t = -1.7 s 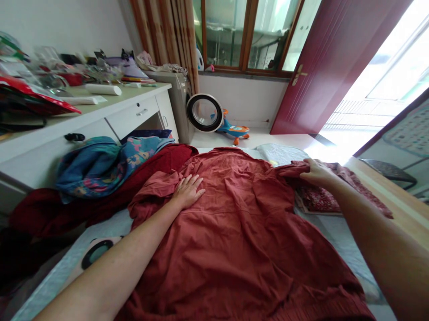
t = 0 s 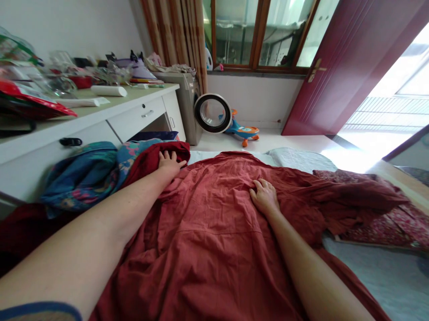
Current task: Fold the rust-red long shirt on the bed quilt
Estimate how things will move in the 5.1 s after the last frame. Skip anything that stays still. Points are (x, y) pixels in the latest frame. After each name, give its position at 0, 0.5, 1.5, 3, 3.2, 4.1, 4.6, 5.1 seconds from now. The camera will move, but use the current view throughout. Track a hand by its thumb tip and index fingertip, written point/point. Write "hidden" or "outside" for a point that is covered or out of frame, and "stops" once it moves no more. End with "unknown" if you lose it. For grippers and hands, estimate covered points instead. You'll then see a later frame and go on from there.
rust-red long shirt: (227, 227) (226, 225) (226, 227) (231, 219) (231, 219) (232, 222) stops
dark crimson garment: (139, 169) (135, 158) (139, 169) stops
left hand: (187, 170)/(184, 163) (175, 162)/(165, 154) (202, 171)/(202, 171) (213, 164)/(215, 165) (214, 166)/(216, 164) (216, 171)/(222, 171) (220, 173)/(228, 170) (226, 175)/(229, 171)
right hand: (251, 188)/(253, 182) (252, 189)/(253, 182) (252, 189)/(254, 182) (257, 166)/(255, 165) (252, 163)/(251, 162) (255, 168)/(251, 167) (257, 168)/(252, 166) (251, 172)/(247, 171)

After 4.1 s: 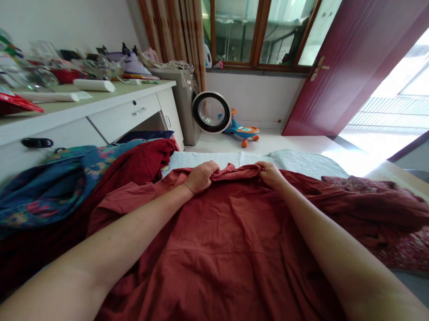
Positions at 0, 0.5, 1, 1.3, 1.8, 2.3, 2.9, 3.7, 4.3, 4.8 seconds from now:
rust-red long shirt: (229, 236) (229, 237) (230, 238) (230, 236) (230, 230) (230, 225) (225, 223) (225, 226) (224, 226) (220, 246)
left hand: (213, 177)/(218, 176) (216, 178)/(225, 175) (223, 182)/(227, 176) (221, 175)/(222, 169) (219, 160)/(220, 157) (216, 146)/(215, 145) (221, 164)/(215, 148) (232, 168)/(231, 161) (201, 165)/(200, 162) (166, 187)/(176, 171)
right hand: (256, 173)/(252, 172) (258, 173)/(253, 171) (252, 178)/(247, 176) (251, 171)/(252, 175) (255, 158)/(253, 157) (255, 150)/(260, 146) (242, 165)/(246, 162) (233, 167)/(233, 158) (239, 174)/(241, 165) (218, 268)/(216, 231)

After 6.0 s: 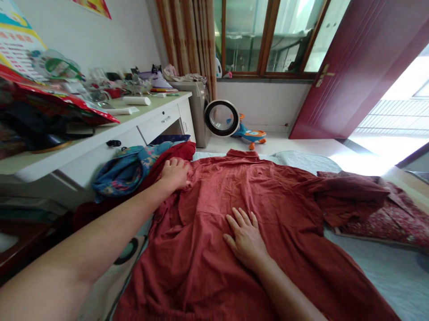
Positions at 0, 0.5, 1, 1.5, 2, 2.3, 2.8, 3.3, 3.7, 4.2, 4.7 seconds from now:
left hand: (188, 180)/(190, 170) (184, 175)/(183, 179) (172, 184)/(173, 169) (184, 197)/(192, 192) unknown
right hand: (224, 235)/(226, 217) (223, 241)/(219, 222) stops

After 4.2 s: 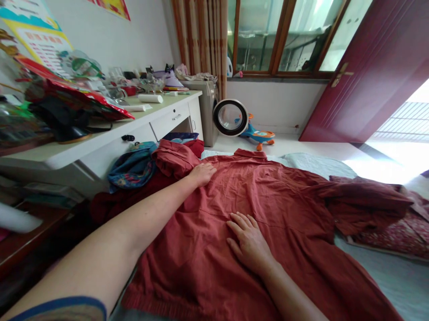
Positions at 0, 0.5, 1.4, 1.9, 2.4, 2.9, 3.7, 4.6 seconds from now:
rust-red long shirt: (241, 225) (242, 222) (245, 216) (245, 214) (245, 212) (243, 212) stops
left hand: (210, 175)/(214, 172) (220, 166)/(221, 161) (223, 157)/(225, 156) (229, 158)/(228, 157) (229, 156)/(229, 153) (236, 163)/(231, 157) stops
right hand: (230, 239)/(225, 224) (230, 239)/(225, 223) (256, 215)/(253, 205) (254, 216)/(250, 207) (254, 217)/(250, 208) (257, 209)/(255, 208) (275, 160)/(276, 165) (273, 166)/(272, 165)

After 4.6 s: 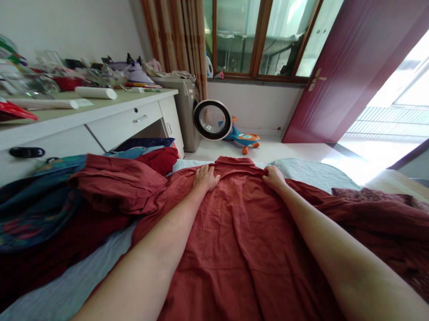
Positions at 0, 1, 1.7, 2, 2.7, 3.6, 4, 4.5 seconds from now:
rust-red long shirt: (229, 237) (228, 234) (230, 240) (230, 240) (231, 240) (228, 239) (229, 243) (231, 247)
left hand: (218, 175)/(213, 168) (222, 176)/(214, 168) (232, 173)/(236, 169) (238, 170)/(236, 171) (223, 177)/(221, 170) (200, 169)/(202, 166) (249, 196)/(245, 185) (252, 207)/(246, 186)
right hand: (263, 176)/(262, 174) (254, 170)/(257, 168) (237, 202)/(244, 205) (246, 211)/(250, 217) (254, 180)/(254, 174) unknown

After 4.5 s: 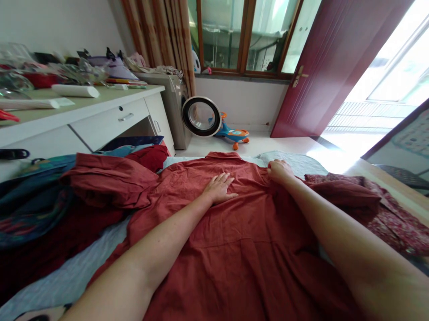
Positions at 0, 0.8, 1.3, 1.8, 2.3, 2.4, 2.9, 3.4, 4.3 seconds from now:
rust-red long shirt: (221, 232) (223, 229) (222, 230) (223, 236) (227, 242) (226, 240) (225, 237) (224, 234) (218, 229)
left hand: (239, 195)/(233, 178) (239, 197)/(235, 179) (239, 199)/(235, 180) (247, 200)/(243, 185) (259, 232)/(257, 214) (260, 232)/(258, 217) (261, 222)/(259, 221) (243, 208)/(240, 195) (192, 174)/(186, 171)
right hand: (268, 171)/(268, 172) (252, 170)/(253, 168) (248, 172)/(250, 168) (279, 191)/(279, 189) (281, 174)/(284, 171) (277, 170)/(282, 166) (282, 167)/(280, 168) (247, 174)/(254, 172) (235, 175)/(243, 169)

